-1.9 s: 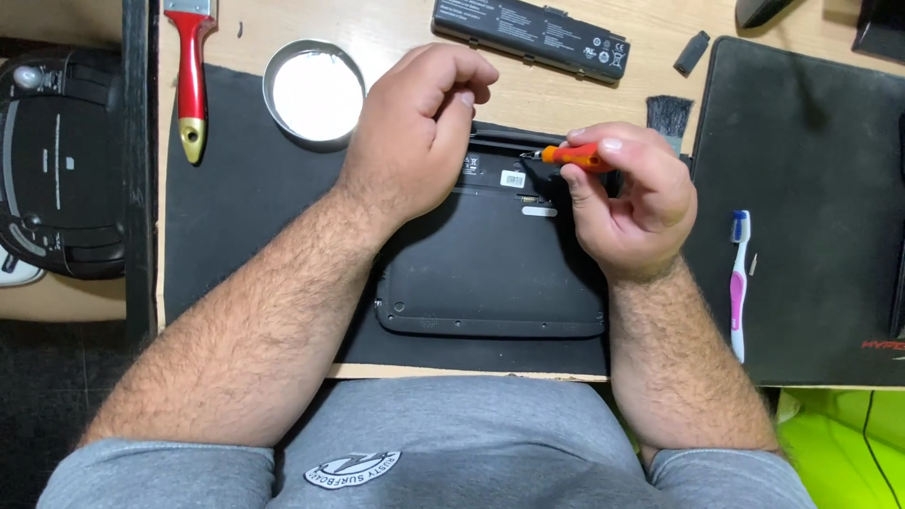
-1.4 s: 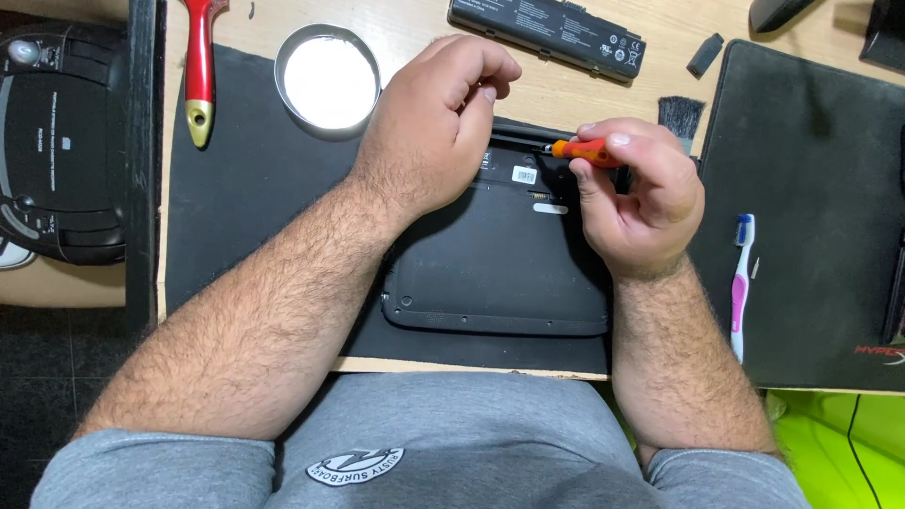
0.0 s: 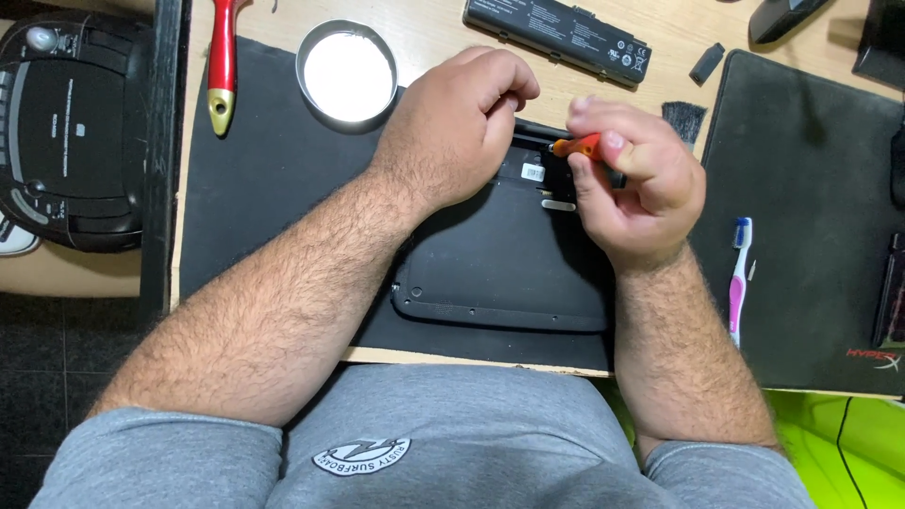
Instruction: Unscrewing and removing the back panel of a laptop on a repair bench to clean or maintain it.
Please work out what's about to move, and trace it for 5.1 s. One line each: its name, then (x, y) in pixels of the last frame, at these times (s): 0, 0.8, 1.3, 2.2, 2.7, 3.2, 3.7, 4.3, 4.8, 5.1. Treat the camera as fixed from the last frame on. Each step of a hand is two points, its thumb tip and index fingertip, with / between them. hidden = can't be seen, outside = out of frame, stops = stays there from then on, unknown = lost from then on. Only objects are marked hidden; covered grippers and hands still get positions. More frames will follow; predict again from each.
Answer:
orange-handled screwdriver: (580, 147) (593, 138) (588, 140) (597, 141) (588, 146) (598, 137) (599, 141) (600, 147) (792, 159) (781, 198)
left hand: (498, 103)/(527, 98) (514, 147)/(524, 131) (517, 142)/(523, 133) (518, 148)/(533, 129) (517, 147)/(531, 128) (516, 149)/(529, 128) (518, 149)/(531, 128) (518, 149)/(530, 129) (515, 140)/(498, 140) (511, 137)/(495, 144)
right hand: (575, 155)/(601, 152) (556, 141)/(617, 143) (591, 142)/(611, 142) (574, 142)/(601, 128) (565, 145)/(598, 144) (566, 130)/(602, 134) (566, 136)/(603, 141) (565, 142)/(599, 139) (776, 156)/(821, 179) (776, 213)/(785, 226)

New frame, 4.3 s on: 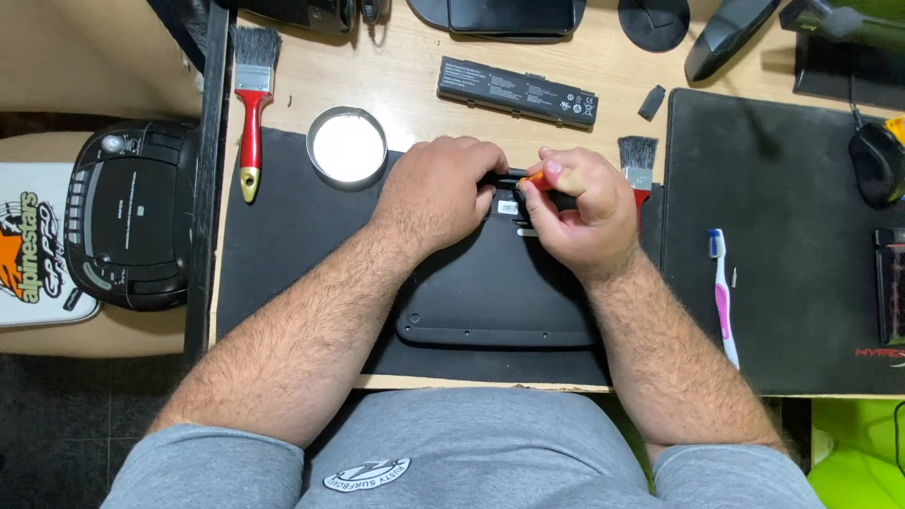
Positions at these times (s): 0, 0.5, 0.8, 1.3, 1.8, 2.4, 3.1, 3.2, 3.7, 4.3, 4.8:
orange-handled screwdriver: (540, 178) (710, 170) (734, 205) (709, 207) stops
black laptop battery: (516, 93) (516, 93) (516, 93) (516, 93) (509, 93) (518, 174) (500, 215) (501, 212) (508, 199) stops
left hand: (490, 189)/(498, 172) (488, 182)/(474, 184) (485, 180)/(472, 188) (493, 200)/(483, 180) (476, 200)/(477, 183) (485, 208)/(488, 132) (451, 227)/(456, 190) (450, 223)/(454, 186) stops
right hand: (521, 178)/(545, 173) (705, 171)/(740, 185) (737, 221)/(745, 232) (690, 206)/(700, 207) (524, 131)/(526, 65) (583, 184)/(564, 160) (558, 244)/(552, 204) (558, 243)/(551, 204) (564, 227)/(563, 206) (559, 228)/(564, 207) (565, 233)/(569, 184)

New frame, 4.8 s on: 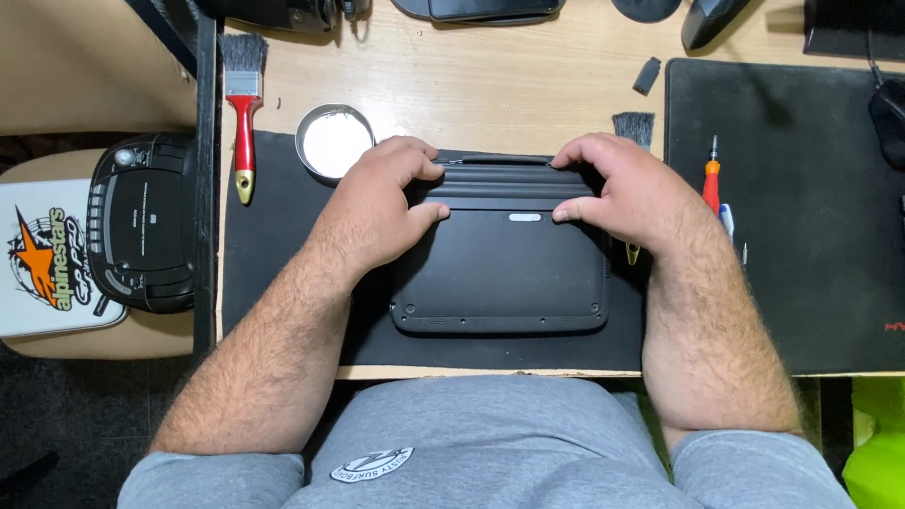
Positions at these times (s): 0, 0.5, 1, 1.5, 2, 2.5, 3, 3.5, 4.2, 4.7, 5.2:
black laptop battery: (499, 187) (500, 187) (500, 188) (500, 189) (509, 193) (564, 209) hidden hidden hidden hidden hidden
black laptop with star sticker: (499, 245) (498, 245) (499, 244) (498, 245) (499, 249) (577, 280) (392, 295) (480, 291) (496, 286) stops
small red-handled paintbrush: (633, 133) (633, 133) (633, 133) (633, 133) (633, 133) (633, 133) (633, 133) (633, 133) (644, 182) (827, 255) (823, 264)
pink and white toothbrush: (727, 222) (727, 222) (727, 222) (727, 222) (727, 222) (727, 222) (727, 222) (727, 222) (727, 222) (727, 222) (847, 325)
left hand: (439, 208)/(439, 171) (434, 201)/(438, 171) (447, 197)/(448, 172) (449, 195)/(451, 169) (472, 212)/(458, 163) (512, 233)/(496, 171) (288, 346)/(322, 299) (390, 300)/(371, 236) (421, 327)/(400, 277) stops
right hand: (557, 217)/(560, 166) (556, 207)/(557, 160) (549, 214)/(548, 162) (544, 216)/(549, 161) (571, 303)/(610, 224) (730, 377)/(771, 295) (493, 413)/(495, 313) (533, 376)/(557, 294) (607, 223)/(628, 178) (797, 283)/(818, 264) (732, 311)/(728, 305)

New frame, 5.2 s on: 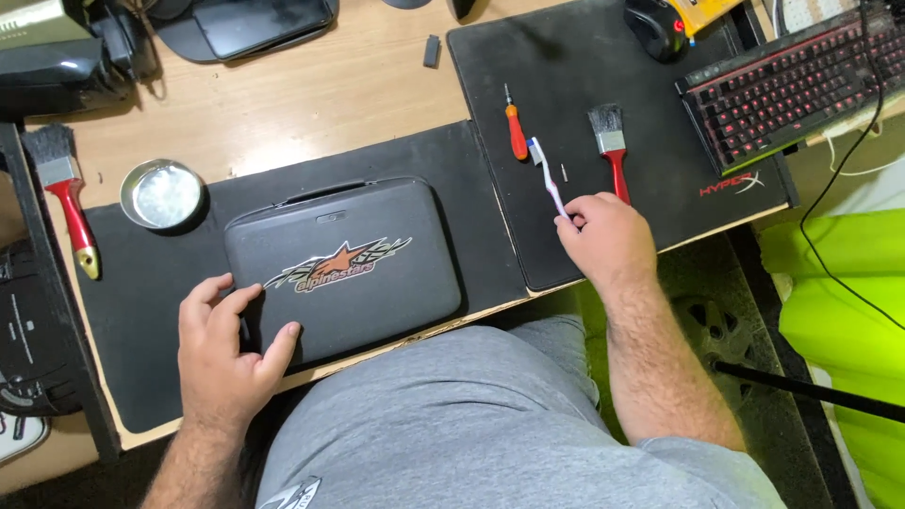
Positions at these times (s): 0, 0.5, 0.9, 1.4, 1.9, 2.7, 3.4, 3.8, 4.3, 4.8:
orange-handled screwdriver: (515, 127) (515, 127) (506, 127) (645, 169) (641, 183) stops
pink and white toothbrush: (556, 197) (644, 157) stops
round metal tin: (163, 195) (163, 195) (163, 195) (163, 195) (163, 195) (175, 188) (390, 263) (439, 255) (578, 77) (573, 80)
left hand: (291, 330)/(255, 289) (293, 328)/(256, 289) (289, 331)/(252, 291) (288, 327)/(252, 289) (298, 335)/(250, 290) (205, 214)/(106, 141) (391, 305)/(368, 197) (417, 311)/(396, 210) (299, 353)/(250, 294) (304, 370)/(235, 306)
right hand: (562, 221)/(564, 218) (642, 180)/(650, 179) (495, 140)/(502, 123) (638, 184)/(648, 172) (558, 178)/(567, 171) (506, 223)/(504, 228) (411, 304)/(395, 243) (450, 287)/(430, 225) (563, 103)/(594, 67) (448, 324)/(441, 234)

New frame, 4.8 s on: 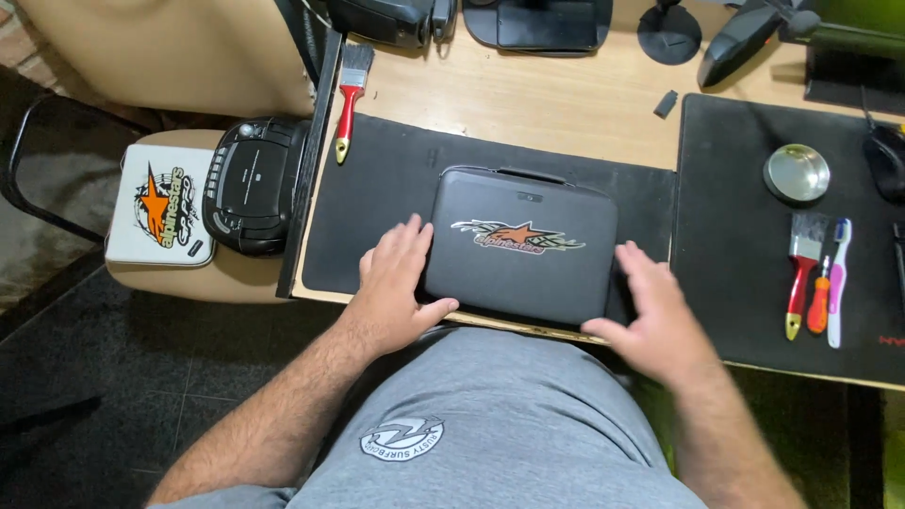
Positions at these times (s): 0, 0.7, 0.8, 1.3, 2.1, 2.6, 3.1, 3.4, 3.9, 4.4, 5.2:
black laptop with star sticker: (519, 245) (519, 245) (519, 245) (528, 255) (407, 274) (177, 267) (106, 277) (83, 288) outside (68, 249) (142, 209)
left hand: (455, 305)/(430, 227) (444, 258)/(419, 210) (468, 290)/(437, 215) (464, 310)/(451, 245) (354, 323)/(367, 302) (109, 381)/(126, 294) (34, 384)/(57, 298) (28, 383)/(39, 309) outside (93, 281)/(121, 265) (186, 256)/(204, 261)
right hand: (586, 331)/(618, 251) (595, 279)/(636, 230) (567, 318)/(618, 247) (574, 339)/(603, 266) (542, 373)/(536, 295) (390, 401)/(354, 386) (365, 421)/(323, 397) (493, 219)/(541, 177) (452, 263)/(440, 229) (538, 331)/(532, 319) (548, 326)/(543, 307)

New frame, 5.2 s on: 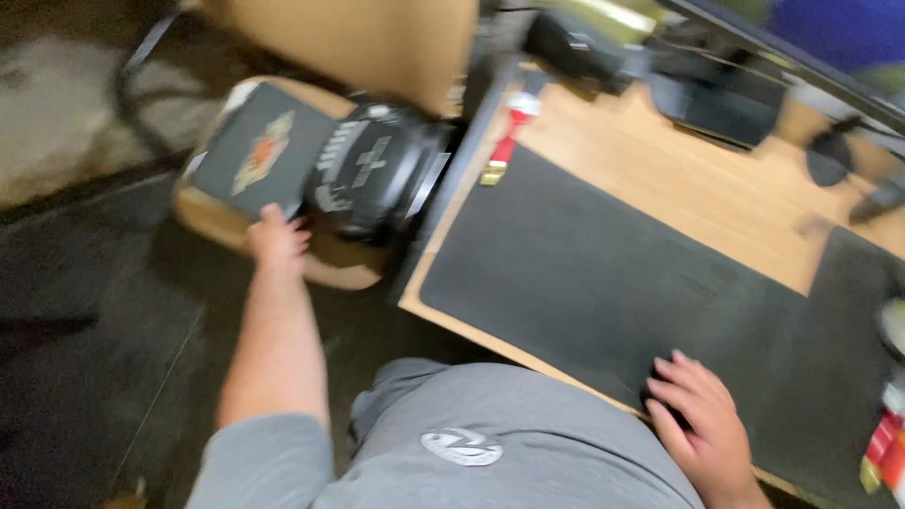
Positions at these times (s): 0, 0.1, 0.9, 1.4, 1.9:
black laptop with star sticker: (260, 153) (261, 157) (383, 213) stops
left hand: (272, 208)/(284, 217) (268, 210)/(279, 225) (591, 391)/(616, 320) (550, 321)/(637, 298) (656, 413)/(662, 293)
right hand: (654, 405)/(654, 384) (651, 410)/(668, 368) (609, 411)/(621, 347) outside/(776, 423) (689, 432)/(773, 345)

